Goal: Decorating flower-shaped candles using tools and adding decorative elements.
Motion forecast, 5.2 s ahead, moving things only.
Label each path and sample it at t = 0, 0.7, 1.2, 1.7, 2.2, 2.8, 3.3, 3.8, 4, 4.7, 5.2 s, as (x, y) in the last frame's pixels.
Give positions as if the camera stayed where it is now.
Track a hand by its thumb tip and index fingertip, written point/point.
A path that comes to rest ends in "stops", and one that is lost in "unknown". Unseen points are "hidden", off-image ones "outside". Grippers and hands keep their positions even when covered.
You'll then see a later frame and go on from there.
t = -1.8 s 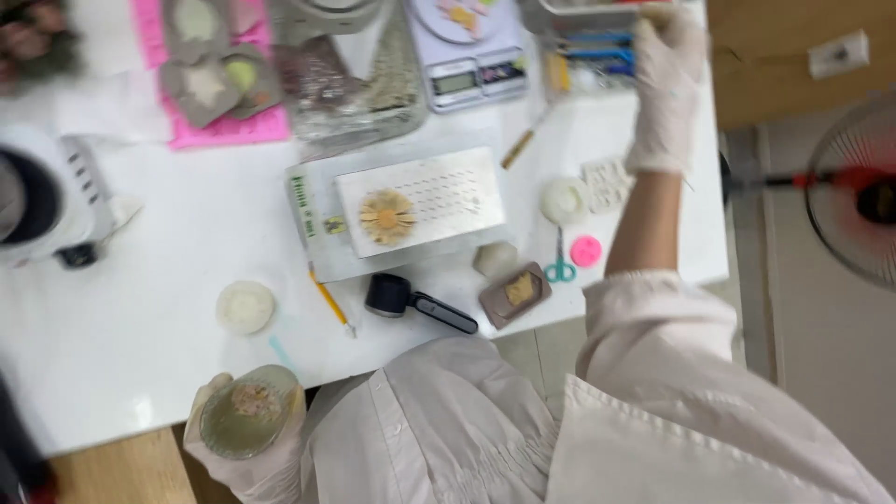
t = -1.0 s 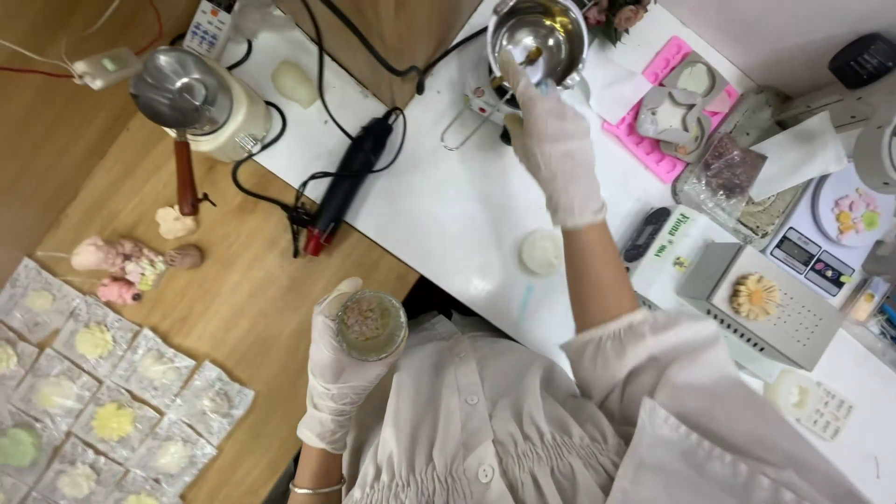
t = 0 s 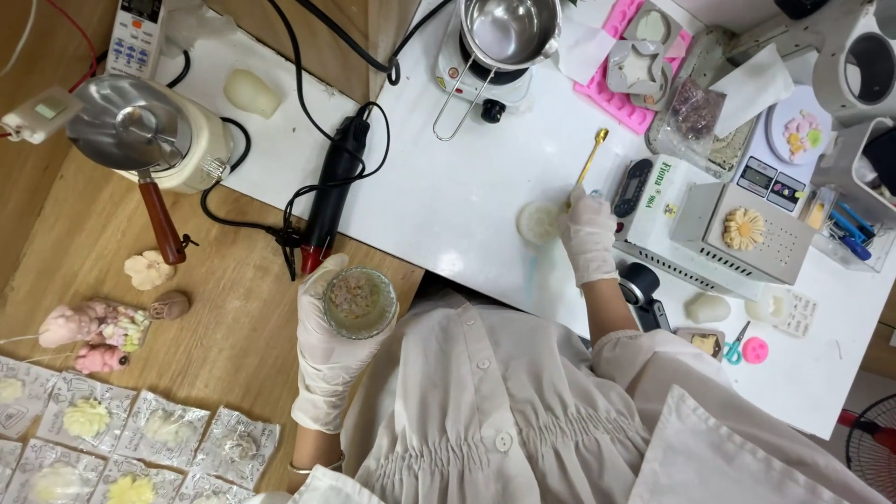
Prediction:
ribbed glass cup: (360, 302) (356, 300) (372, 288) (363, 283) (268, 372) (187, 314) (293, 241) (336, 215) (342, 226) (359, 234) (377, 240)
long gold spoon: (589, 160) (547, 160) stops
silver metal spoon: (143, 130) (143, 130) (143, 130) (75, 135) (10, 139) (131, 179) (282, 235) (342, 238) hidden hidden hidden
left hand: (396, 313)/(334, 266) (401, 305)/(334, 262) (413, 296)/(352, 247) (396, 292)/(333, 246) (308, 363)/(227, 344) (245, 308)/(130, 285) (348, 236)/(238, 201) (380, 220)/(285, 183) (386, 230)/(295, 191) (416, 248)/(338, 191) (408, 233)/(347, 196)
right hand: (567, 198)/(578, 184) outside (498, 12)/(490, 15) (582, 19)/(586, 0) (54, 159)/(101, 131) (251, 196)/(245, 175) (403, 243)/(361, 230) (390, 227)/(348, 206) (402, 250)/(351, 230) (401, 211)/(424, 201) (445, 266)/(448, 255)

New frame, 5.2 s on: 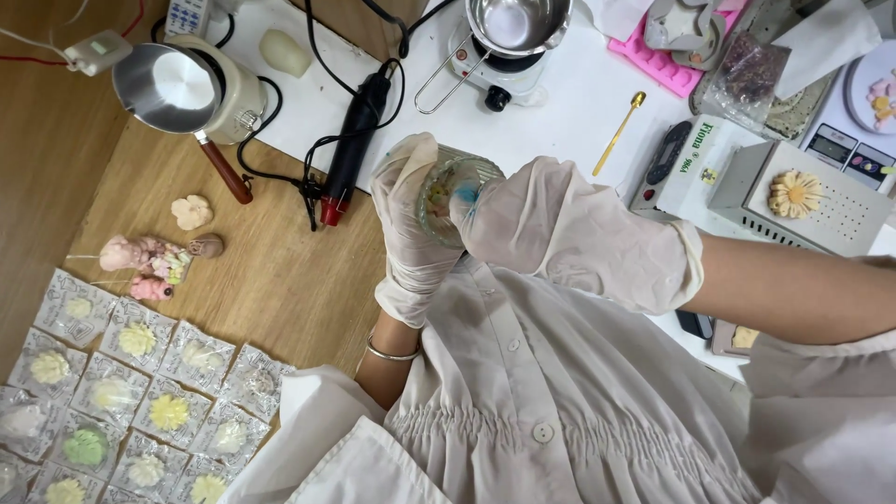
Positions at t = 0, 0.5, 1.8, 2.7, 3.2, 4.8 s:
ribbed glass cup: (451, 196) (451, 194) (516, 216) (528, 175) (537, 156) (526, 13)
silver metal spoon: hidden (456, 184) hidden hidden (553, 153) hidden
left hand: (480, 193)/(426, 148) (473, 193)/(422, 158) (529, 264)/(549, 174) (548, 216)/(561, 132) (553, 199)/(550, 109) (511, 21)/outside
right hand: (516, 225)/(520, 213) (480, 246)/(477, 207) (563, 188)/(567, 175) (561, 193)/(561, 177) (584, 188)/(581, 158) (555, 21)/(562, 6)

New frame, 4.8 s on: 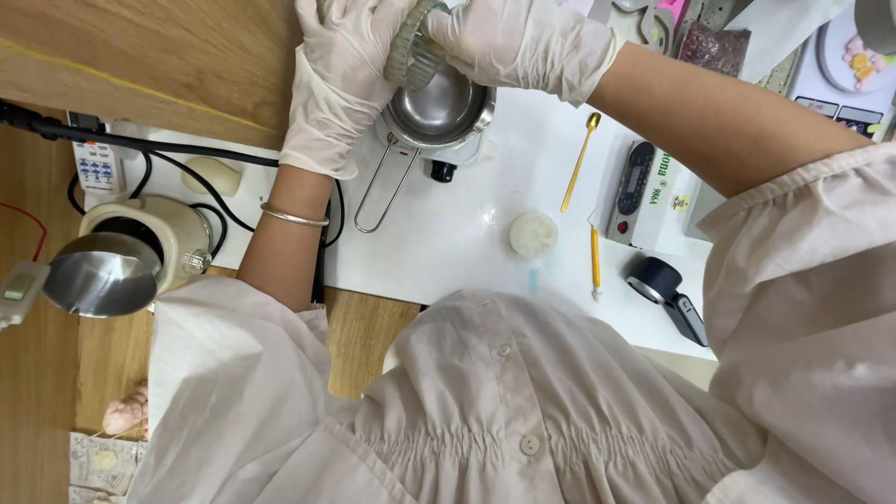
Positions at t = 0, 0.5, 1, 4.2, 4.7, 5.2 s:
silver metal spoon: hidden (434, 79) (438, 83) (443, 61) (449, 109) (479, 76)
right hand: (446, 45)/(449, 29) (486, 71)/(464, 49) (507, 96)/(490, 74) (485, 61)/(471, 32) (515, 123)/(491, 91) (510, 94)/(504, 93)

